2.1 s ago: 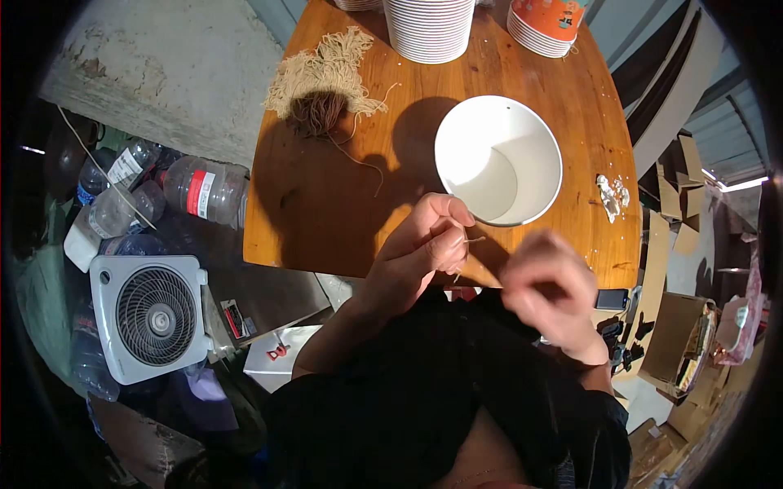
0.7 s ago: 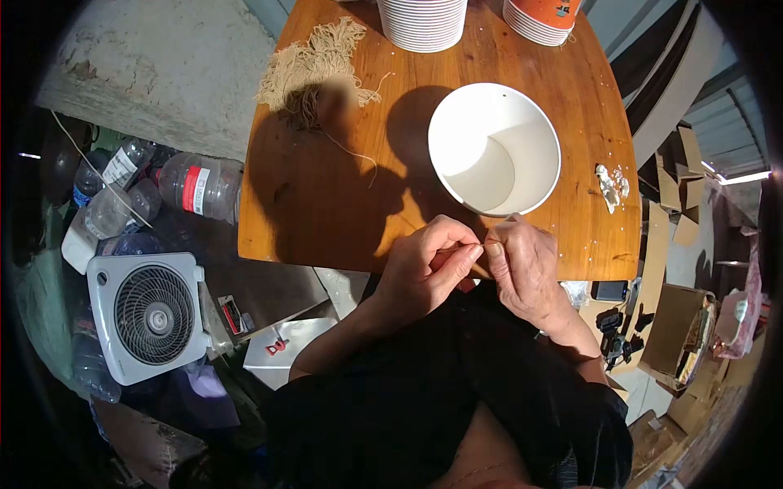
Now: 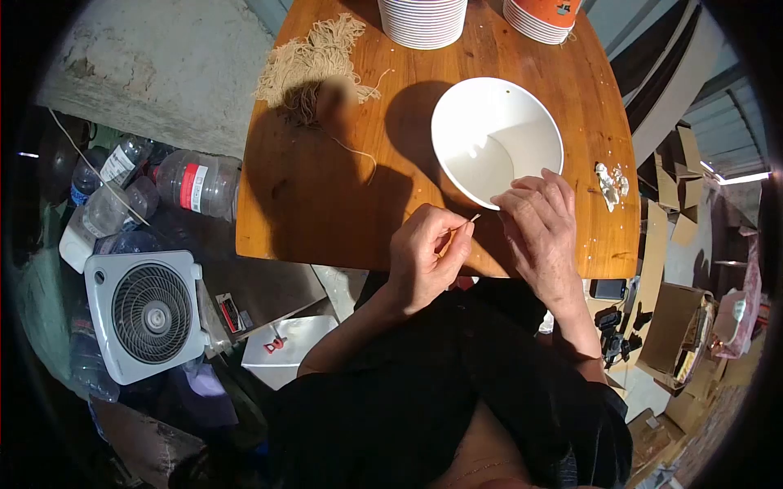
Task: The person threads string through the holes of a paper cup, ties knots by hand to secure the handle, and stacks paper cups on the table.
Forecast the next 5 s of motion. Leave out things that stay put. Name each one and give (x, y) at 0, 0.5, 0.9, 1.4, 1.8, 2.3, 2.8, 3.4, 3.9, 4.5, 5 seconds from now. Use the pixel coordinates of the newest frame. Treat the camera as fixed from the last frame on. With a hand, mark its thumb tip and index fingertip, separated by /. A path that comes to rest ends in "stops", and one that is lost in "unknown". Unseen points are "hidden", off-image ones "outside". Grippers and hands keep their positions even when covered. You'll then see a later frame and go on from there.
piece of beige string: (455, 233) (462, 217) (463, 216) (460, 217) (459, 213) (462, 210) (470, 195) (436, 191) (432, 193) (434, 209) (427, 218)
left hand: (467, 230)/(459, 228) (475, 216)/(465, 216) (473, 212)/(463, 213) (461, 222)/(455, 217) (461, 219)/(453, 216) (458, 221)/(453, 217) (420, 239)/(421, 240) (426, 245)/(431, 234) (428, 245)/(426, 234) (419, 231)/(415, 225) (416, 233)/(417, 222)
right hand: (507, 217)/(502, 198) (505, 211)/(503, 195) (500, 215)/(498, 197) (486, 218)/(482, 194) (474, 205)/(470, 193) (483, 197)/(481, 189) (540, 148)/(540, 147) (450, 251)/(447, 240) (445, 246)/(445, 238) (447, 241)/(447, 227) (440, 209)/(421, 195)

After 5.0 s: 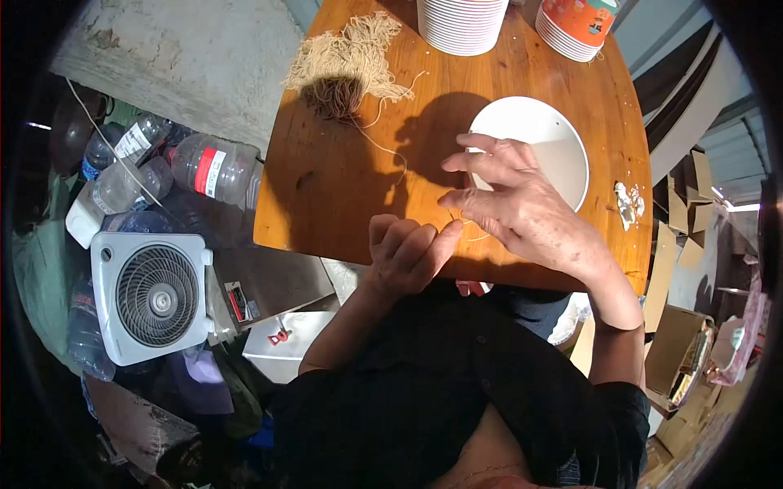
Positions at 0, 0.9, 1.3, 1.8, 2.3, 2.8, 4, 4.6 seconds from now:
right hand: (477, 215)/(460, 200) (468, 228)/(470, 214) (472, 213)/(473, 204) (475, 218)/(474, 209) (485, 215)/(481, 202) (482, 215)/(478, 202) (478, 237)/(472, 221) (487, 243)/(472, 220)

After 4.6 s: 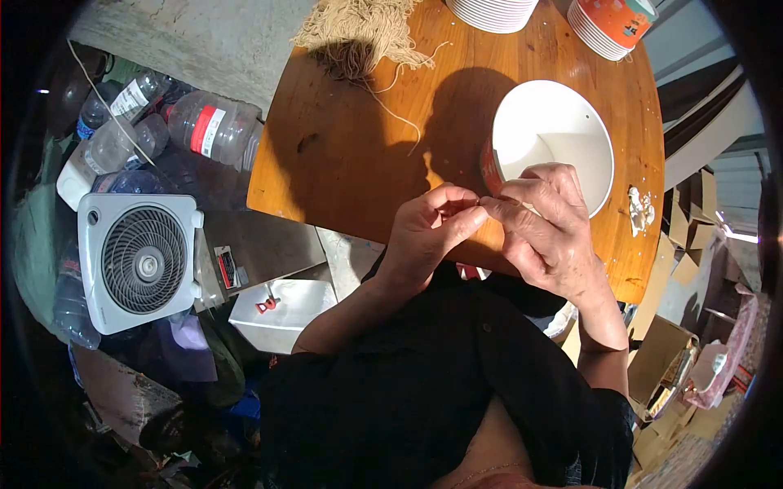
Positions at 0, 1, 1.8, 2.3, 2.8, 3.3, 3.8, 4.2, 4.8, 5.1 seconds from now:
piece of beige string: (482, 204) (496, 214) (494, 210) (492, 222) (498, 222) (502, 221) stops
left hand: (476, 214)/(479, 205) (484, 224)/(484, 211) (486, 220)/(486, 209) (484, 221)/(485, 222) (488, 220)/(491, 221) (492, 221)/(496, 217) (496, 222)/(501, 221) (493, 216)/(497, 219) (492, 223)/(491, 215) (491, 227)/(490, 222)
right hand: (507, 232)/(495, 205) (509, 221)/(511, 211) (506, 216)/(510, 207) (509, 226)/(509, 213) (516, 235)/(515, 211) (519, 225)/(520, 213) (517, 225)/(518, 214) (514, 222)/(516, 211) (515, 225)/(516, 208) (522, 225)/(522, 213)

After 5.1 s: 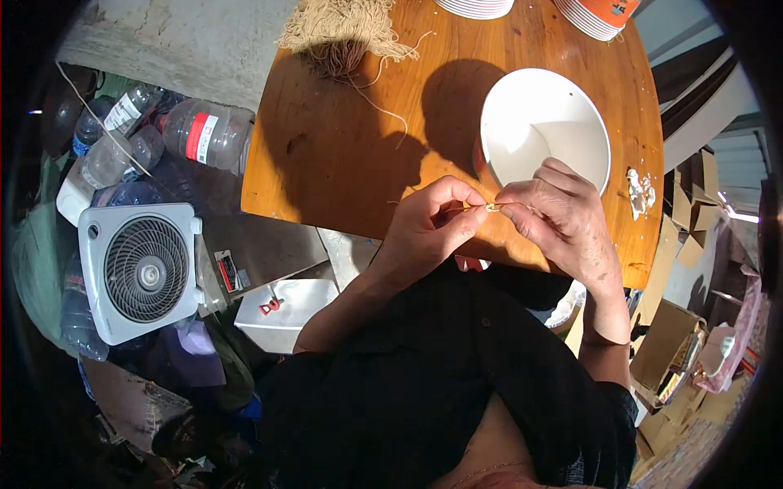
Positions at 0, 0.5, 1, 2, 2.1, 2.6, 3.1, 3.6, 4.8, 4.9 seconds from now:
orange paper cup with white inside: (542, 137) (542, 137) (542, 137) (542, 137) (542, 137) (542, 137) (542, 137) (542, 137) (566, 148) (569, 149)
piece of beige string: (492, 207) (492, 212) (492, 212) (503, 221) (505, 222) (505, 222) (502, 220) (510, 221) (518, 222) (524, 219)
left hand: (480, 217)/(479, 211) (483, 218)/(479, 211) (481, 220)/(479, 214) (486, 221)/(490, 216) (486, 224)/(492, 218) (488, 225)/(492, 220) (492, 230)/(494, 214) (504, 232)/(508, 213) (496, 222)/(503, 217) (502, 219)/(511, 213)
right hand: (511, 213)/(510, 200) (507, 219)/(507, 208) (511, 220)/(512, 199) (520, 228)/(523, 222) (521, 227)/(523, 220) (518, 227)/(514, 219) (517, 229)/(517, 208) (530, 227)/(531, 203) (570, 221)/(580, 204) (573, 217)/(583, 200)

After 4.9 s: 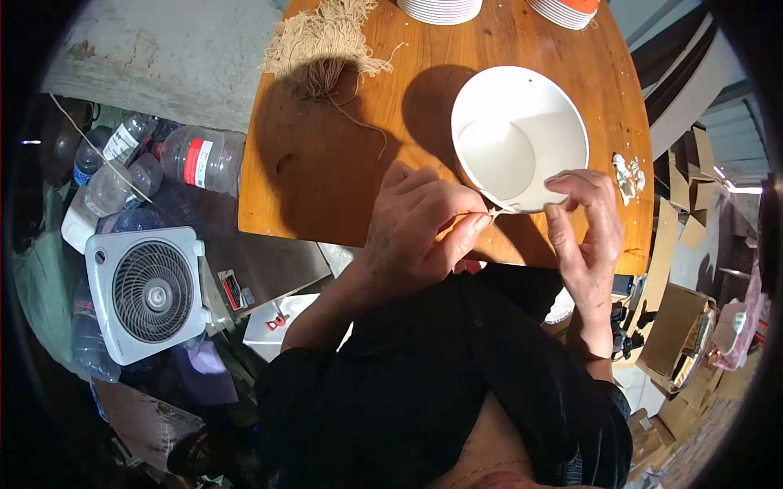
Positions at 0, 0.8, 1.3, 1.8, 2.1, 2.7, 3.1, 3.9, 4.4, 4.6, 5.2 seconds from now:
orange paper cup with white inside: (519, 139) (541, 172) (534, 175) (530, 173) (531, 174) (526, 173) (521, 171) (512, 154) (512, 153) (513, 145) (514, 175)
piece of beige string: (493, 214) (558, 161) (561, 166) (560, 155) (556, 155) (548, 147) (541, 139) (500, 113) (484, 110) (483, 111) (494, 131)
left hand: (473, 216)/(477, 210) (549, 130)/(539, 117) (562, 138)/(544, 120) (564, 129)/(548, 115) (558, 120)/(539, 111) (551, 112)/(531, 109) (536, 88)/(514, 92) (456, 31)/(437, 51) (429, 25)/(418, 42) (423, 26)/(416, 44) (439, 50)/(437, 62)
right hand: (546, 207)/(554, 189) (567, 230)/(571, 216) (551, 202)/(568, 184) (550, 190)/(562, 180) (553, 195)/(562, 181) (547, 195)/(556, 188) (548, 201)/(556, 198) (549, 212)/(554, 208) (556, 217)/(559, 211) (556, 222)/(558, 209) (564, 222)/(568, 215)

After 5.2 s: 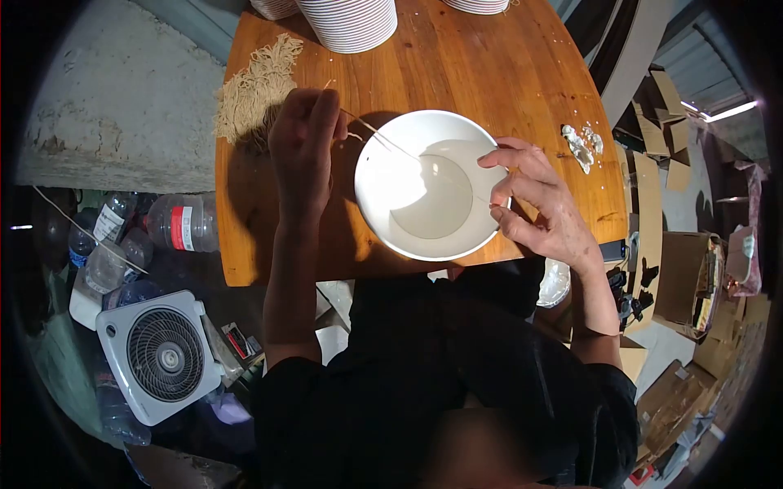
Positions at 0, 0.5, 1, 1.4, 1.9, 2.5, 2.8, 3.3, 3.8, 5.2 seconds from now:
orange paper cup with white inside: (433, 186) (431, 183) (433, 171) (417, 169) (428, 161) (443, 161) (443, 161) (443, 161) (443, 161) (443, 150)
piece of beige string: (404, 150) (398, 149) (388, 163) (376, 184) (340, 160) (362, 169) (353, 173) (352, 165) (376, 183) (397, 166)
left hand: (331, 93)/(335, 104) (306, 97)/(311, 105) (321, 123)/(327, 143) (328, 172)/(333, 192) (281, 175)/(299, 175) (307, 179)/(330, 184) (298, 186)/(321, 196) (318, 167)/(318, 157) (385, 248)/(386, 232) (418, 197)/(410, 192)
right hand: (503, 214)/(504, 207) (502, 215)/(506, 215) (510, 190)/(497, 182) (475, 160)/(463, 146) (475, 228)/(472, 216) (432, 277)/(419, 237) (407, 269)/(404, 237) (404, 259)/(405, 252) (398, 246)/(401, 238) (451, 209)/(441, 180)

